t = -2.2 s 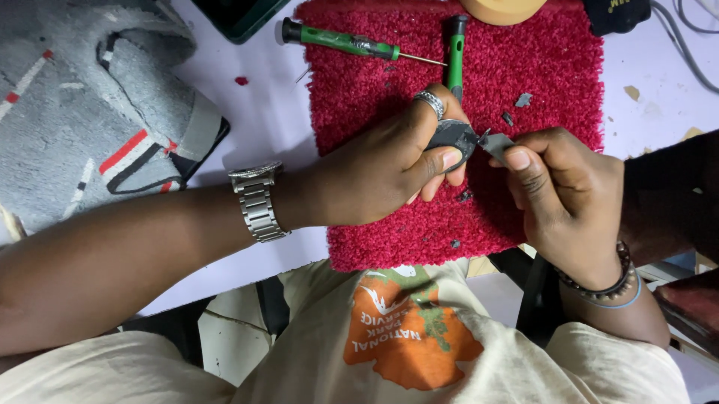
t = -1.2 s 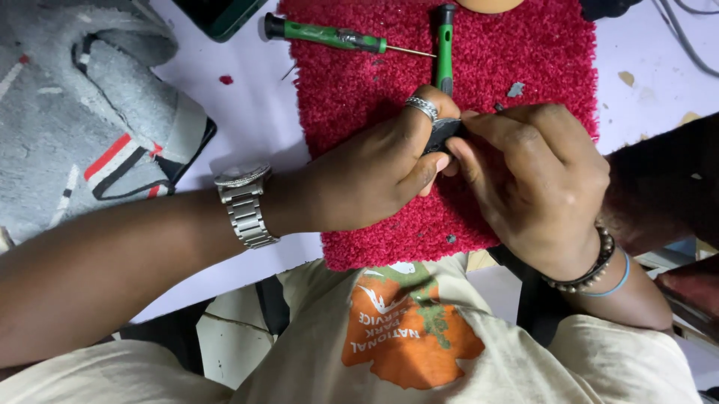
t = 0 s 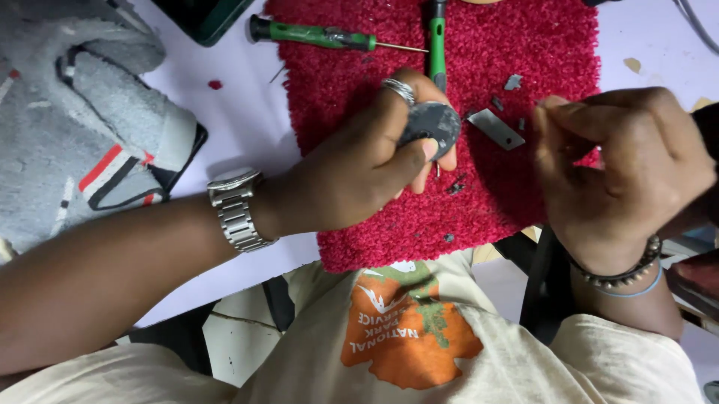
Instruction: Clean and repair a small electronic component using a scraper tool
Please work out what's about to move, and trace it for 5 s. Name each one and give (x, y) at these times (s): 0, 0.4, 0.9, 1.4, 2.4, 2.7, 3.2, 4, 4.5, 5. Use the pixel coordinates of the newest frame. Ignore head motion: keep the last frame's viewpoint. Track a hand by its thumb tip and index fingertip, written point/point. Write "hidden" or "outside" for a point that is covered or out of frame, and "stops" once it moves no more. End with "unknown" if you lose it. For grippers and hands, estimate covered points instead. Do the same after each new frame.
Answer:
round dark gray component: (431, 128) (429, 121) (428, 118) (427, 116) (438, 119) (446, 127) (462, 141) (461, 185) (458, 165) (471, 144)
flat metal scraper blade: (495, 128) (495, 128) (494, 137) (492, 145) (477, 170) (495, 165) (529, 155) (570, 140) hidden hidden
left hand: (420, 142)/(433, 132) (435, 135)/(444, 112) (436, 132)/(443, 106) (430, 132)/(471, 83) (454, 161)/(456, 168) (430, 177)/(508, 179) (453, 154)/(493, 113) (469, 206)/(503, 163) (462, 184)/(490, 143) (455, 148)/(494, 106)
right hand: (542, 93)/(566, 114) (494, 113)/(510, 104) (474, 132)/(477, 120) (482, 153)/(515, 105) (492, 172)/(489, 152) (579, 153)/(550, 142) (531, 168)/(558, 124) (566, 146)/(587, 140) (684, 202)/(553, 175) (546, 326)/(526, 323)

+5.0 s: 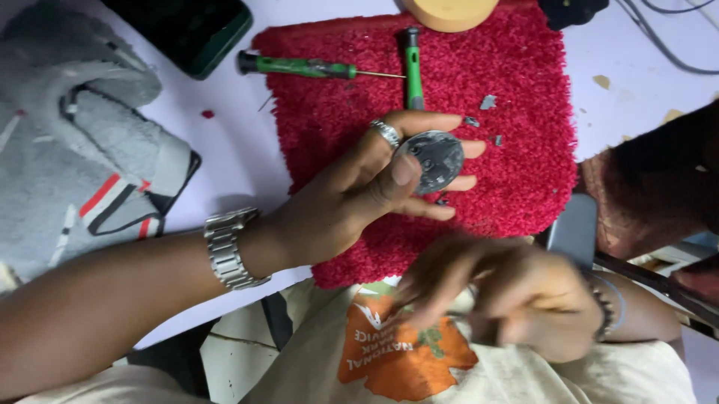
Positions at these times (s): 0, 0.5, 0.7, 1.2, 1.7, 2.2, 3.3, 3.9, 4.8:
round dark gray component: (430, 160) (448, 224) (465, 239) (407, 149) (405, 145) (405, 155) (400, 174) (397, 174) (392, 171)
flat metal scraper blade: hidden hidden hidden (461, 162) (459, 156) (458, 156) (444, 183) (429, 190) (424, 191)
left hand: (409, 166)/(454, 125) (398, 278)/(495, 188) (457, 253)/(513, 227) (408, 151)/(438, 117) (405, 146)/(431, 112) (407, 153)/(436, 124) (409, 160)/(418, 148) (398, 159)/(406, 154) (390, 151)/(400, 150)
right hand: (502, 329)/(485, 328) (677, 213)/(648, 208) (632, 185)/(618, 173) (474, 167)/(472, 164) (471, 161)/(476, 157) (462, 171)/(457, 162) (457, 187)/(450, 194) (434, 198)/(434, 206) (430, 199)/(431, 206)

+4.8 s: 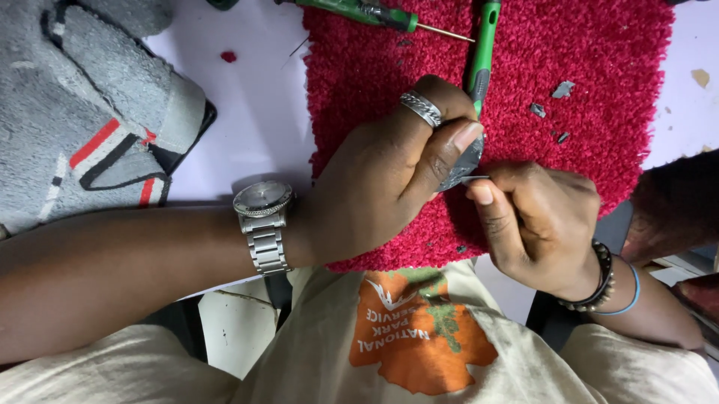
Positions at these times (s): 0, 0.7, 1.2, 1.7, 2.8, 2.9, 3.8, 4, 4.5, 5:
round dark gray component: (460, 157) (459, 161) (461, 164) (466, 161) (463, 157) (466, 158) (446, 136) (455, 146) (449, 141) (451, 136)
flat metal scraper blade: (476, 178) (480, 173) (474, 178) (485, 175) (469, 170) (462, 174) (493, 164) (472, 156) (460, 157) (469, 155)
left hand: (465, 134)/(471, 131) (467, 146)/(470, 127) (465, 149)/(469, 133) (467, 141)/(467, 136) (464, 141)/(468, 128) (465, 143)/(466, 132) (440, 113)/(448, 115) (451, 121)/(453, 116) (443, 117)/(443, 114) (445, 115)/(445, 106)
right hand: (484, 190)/(479, 195) (488, 182)/(483, 194) (476, 188)/(468, 201) (492, 194)/(485, 202) (472, 184)/(463, 200) (461, 190)/(456, 208) (503, 175)/(489, 174) (484, 168)/(473, 173) (467, 168)/(462, 187) (474, 164)/(463, 175)

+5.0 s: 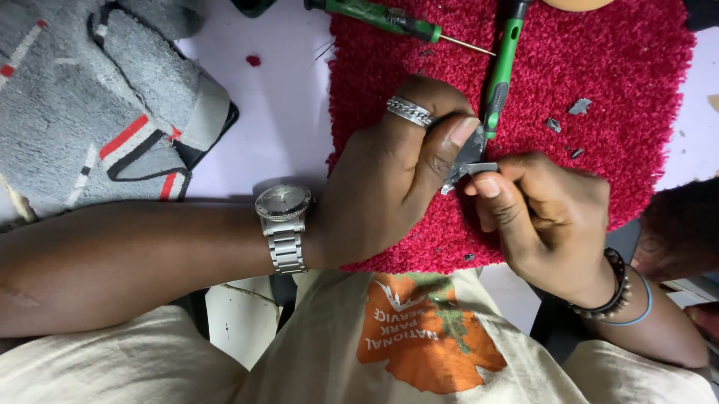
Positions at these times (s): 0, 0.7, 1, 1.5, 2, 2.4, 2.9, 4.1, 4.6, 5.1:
round dark gray component: (466, 151) (463, 153) (465, 154) (458, 147) (464, 151) (464, 154) (465, 153) (497, 93) (497, 102) (480, 123)
flat metal scraper blade: (482, 168) (470, 172) (469, 172) (468, 187) (466, 176) (485, 165) (490, 170) (518, 152) (527, 152) (561, 146)
left hand: (462, 131)/(462, 122) (460, 128)/(462, 130) (462, 129)/(460, 133) (453, 120)/(459, 116) (462, 125)/(464, 130) (462, 126)/(465, 131) (464, 125)/(463, 132) (486, 150)/(509, 122) (492, 147)/(476, 156) (485, 137)/(504, 95)
right hand: (486, 178)/(475, 187) (477, 186)/(467, 197) (475, 186)/(465, 196) (484, 200)/(466, 208) (479, 190)/(464, 199) (492, 176)/(478, 189) (500, 179)/(488, 196) (530, 172)/(503, 170) (533, 171)/(508, 168) (566, 167)/(561, 156)

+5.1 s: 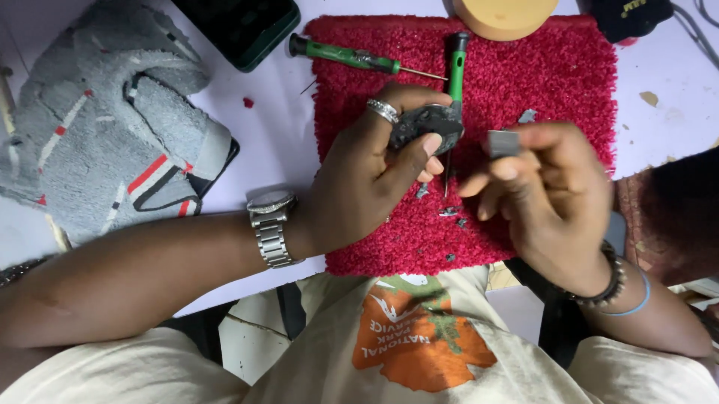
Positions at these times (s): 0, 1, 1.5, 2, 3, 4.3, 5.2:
round dark gray component: (428, 129) hidden hidden hidden (427, 139) (425, 138) (432, 151)
flat metal scraper blade: (503, 144) (513, 127) (438, 159) (534, 195) (501, 130) (485, 125) (482, 143)
left hand: (432, 139)/(444, 106) (508, 289)/(521, 281) (495, 339)/(539, 366) outside (430, 140)/(451, 103) (426, 138)/(449, 109) (429, 146)/(459, 134)
right hand: (508, 160)/(507, 152) (519, 142)/(500, 149) (455, 165)/(437, 186) (549, 226)/(505, 238) (517, 134)/(506, 162) (500, 132)/(492, 159) (492, 162)/(504, 169)

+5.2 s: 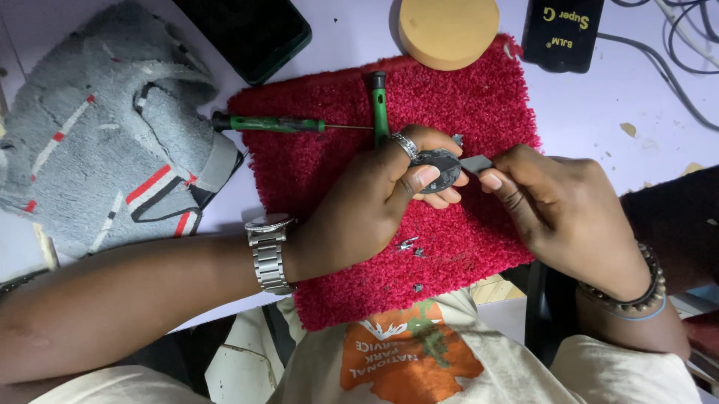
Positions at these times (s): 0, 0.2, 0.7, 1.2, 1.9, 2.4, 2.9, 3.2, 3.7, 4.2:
round dark gray component: (434, 171) (433, 172) (438, 178) (437, 174) (443, 185) (443, 188) (448, 188) (451, 178) (448, 178) (441, 174)
flat metal scraper blade: (476, 165) (474, 165) (473, 168) (471, 167) (476, 180) (470, 180) (465, 182) (460, 178) (461, 173) (478, 176)
left hand: (433, 166)/(458, 156) (433, 166)/(459, 157) (432, 181)/(457, 169) (433, 178)/(456, 163) (440, 188)/(458, 184) (416, 196)/(458, 185) (439, 195)/(457, 184) (423, 196)/(452, 172) (433, 191)/(449, 173) (431, 184)/(444, 160)
right hand: (485, 182)/(496, 189) (483, 182)/(496, 189) (481, 184)/(498, 191) (480, 174)/(480, 205) (484, 197)/(492, 203) (477, 193)/(493, 204) (472, 195)/(473, 207) (474, 183)/(490, 205) (486, 179)/(503, 198) (491, 191)/(510, 198)

